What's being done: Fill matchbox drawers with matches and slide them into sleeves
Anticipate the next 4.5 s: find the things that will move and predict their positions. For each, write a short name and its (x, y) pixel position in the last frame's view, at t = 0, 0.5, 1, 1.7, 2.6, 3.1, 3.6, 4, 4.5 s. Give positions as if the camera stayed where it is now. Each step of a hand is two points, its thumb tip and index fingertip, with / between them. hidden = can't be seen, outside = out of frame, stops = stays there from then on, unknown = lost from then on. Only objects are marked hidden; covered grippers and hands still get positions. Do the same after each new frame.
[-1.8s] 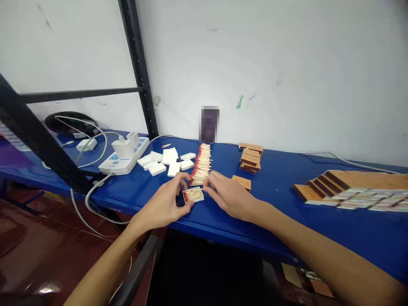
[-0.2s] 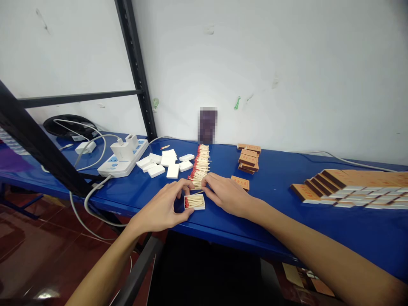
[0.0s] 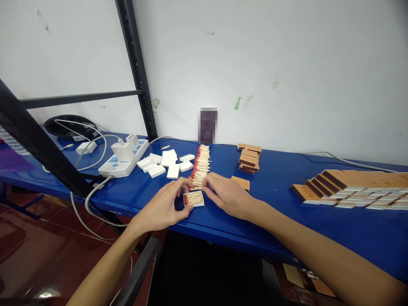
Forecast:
left hand: (191, 205)/(194, 189) (191, 205)/(195, 189) (192, 206)/(195, 190) (192, 205)/(199, 197) (193, 207)/(199, 198) (193, 206)/(200, 196) (193, 207)/(202, 190) (188, 214)/(197, 198) (188, 207)/(193, 182)
right hand: (204, 188)/(205, 190) (202, 194)/(203, 195) (201, 196)/(200, 197) (199, 207)/(194, 208) (201, 204)/(196, 208) (206, 197)/(201, 198) (205, 194)/(205, 198) (206, 192)/(202, 194) (206, 188)/(206, 192)

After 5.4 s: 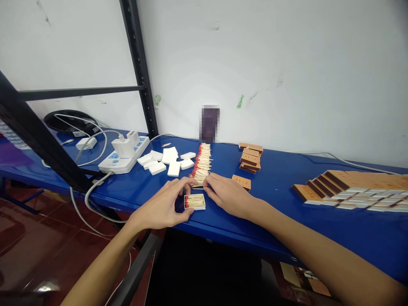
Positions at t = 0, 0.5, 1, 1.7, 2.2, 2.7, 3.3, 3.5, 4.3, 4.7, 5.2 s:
orange matchbox sleeve: (242, 182) (242, 182) (241, 183) (217, 203) (213, 202) (209, 203) (308, 187) stops
white matchbox drawer: (174, 168) (174, 168) (174, 168) (174, 168) (174, 168) (174, 168) (174, 168) (174, 168) (173, 169) (172, 173) (190, 194)
orange matchbox sleeve: (250, 157) (250, 157) (250, 157) (250, 157) (250, 157) (250, 157) (250, 157) (250, 157) (247, 157) (245, 159) (224, 175)
left hand: (191, 210)/(199, 186) (191, 204)/(197, 183) (194, 207)/(199, 191) (195, 206)/(199, 193) (196, 210)/(205, 190) (197, 215)/(202, 189) (188, 189)/(185, 191) (153, 170)/(151, 178) (175, 177)/(181, 168) (175, 179)/(178, 177) (185, 194)/(195, 191)
right hand: (206, 187)/(205, 190) (202, 191)/(202, 192) (242, 187)/(242, 176) (220, 212)/(216, 197) (216, 213)/(213, 199) (214, 212)/(211, 201) (311, 194)/(312, 197) (301, 188)/(304, 195) (246, 154)/(243, 151) (245, 163)/(239, 156) (221, 182)/(218, 177)

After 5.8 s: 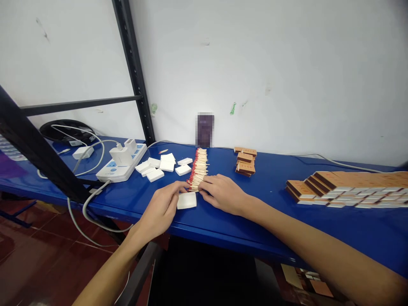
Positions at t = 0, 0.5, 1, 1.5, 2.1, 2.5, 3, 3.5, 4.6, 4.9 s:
white matchbox drawer: (187, 201) (183, 205) (191, 207) (191, 207) (191, 207) (191, 207) (191, 207) (192, 206) stops
left hand: (179, 192)/(191, 188) (183, 197)/(193, 193) (195, 196)/(201, 194) (168, 193)/(178, 195) (185, 207)/(195, 196) (165, 183)/(186, 185) (167, 188)/(184, 179) (178, 209)/(192, 196) (192, 215)/(198, 193) (196, 218)/(193, 201)
right hand: (202, 192)/(202, 193) (205, 193)/(207, 196) (204, 194)/(207, 197) (198, 204)/(202, 208) (203, 193)/(201, 193) (204, 192)/(205, 195) (203, 194)/(205, 199) (205, 192)/(207, 195) (204, 193)/(201, 193) (203, 192)/(202, 193)

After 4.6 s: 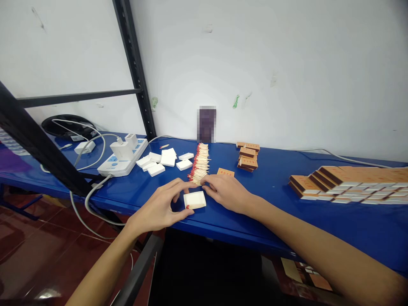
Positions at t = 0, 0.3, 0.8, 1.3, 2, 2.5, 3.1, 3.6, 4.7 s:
left hand: (192, 209)/(199, 187) (197, 212)/(194, 196) (197, 214)/(190, 197) (191, 205)/(191, 192) (195, 207)/(187, 195) (196, 207)/(190, 193) (196, 211)/(188, 201) (197, 213)/(193, 196) (191, 215)/(192, 204)
right hand: (205, 187)/(202, 187) (204, 187)/(203, 187) (205, 187)/(205, 188) (205, 188)/(206, 189) (205, 186)/(205, 187) (200, 196)/(200, 198) (204, 190)/(203, 195) (201, 184)/(198, 191) (205, 188)/(198, 189)

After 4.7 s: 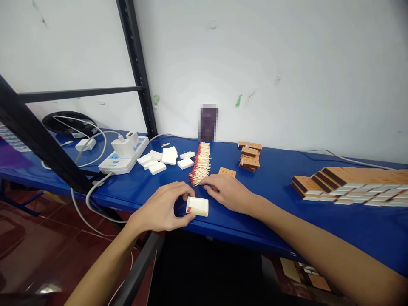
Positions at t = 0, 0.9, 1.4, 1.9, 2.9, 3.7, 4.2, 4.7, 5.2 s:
white matchbox drawer: (198, 207) (199, 207) (199, 206) (194, 199) (195, 199) (196, 202) (196, 205) (195, 197) (197, 204)
left hand: (192, 214)/(193, 203) (195, 215)/(193, 205) (195, 214)/(193, 203) (191, 206)/(189, 199) (194, 207)/(189, 199) (192, 210)/(191, 200) (191, 214)/(192, 202) (193, 204)/(191, 197) (193, 212)/(192, 201)
right hand: (206, 187)/(199, 188) (205, 185)/(204, 187) (202, 186)/(202, 189) (205, 195)/(208, 196) (205, 192)/(205, 192) (205, 186)/(204, 187) (206, 187)/(206, 188) (203, 189)/(202, 191) (202, 186)/(201, 188)

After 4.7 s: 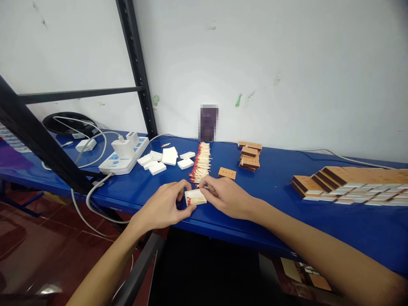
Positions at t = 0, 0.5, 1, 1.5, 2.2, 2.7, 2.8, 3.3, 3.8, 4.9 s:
white matchbox drawer: (195, 197) (197, 204) (196, 199) (198, 211) (195, 203) (194, 196) (195, 197) (194, 193) (196, 202) (189, 200)
left hand: (193, 205)/(191, 197) (193, 212)/(192, 201) (194, 206)/(190, 198) (191, 220)/(191, 207) (191, 212)/(192, 200) (192, 204)/(191, 194) (191, 205)/(191, 196) (190, 201)/(191, 190) (192, 212)/(192, 198) (187, 207)/(187, 198)
right hand: (203, 189)/(202, 191) (202, 186)/(201, 189) (200, 189)/(198, 191) (201, 191)/(203, 191) (206, 189)/(206, 191) (204, 191)/(203, 192) (207, 186)/(207, 189) (210, 187)/(211, 189) (209, 186)/(210, 189) (207, 203)/(209, 203)

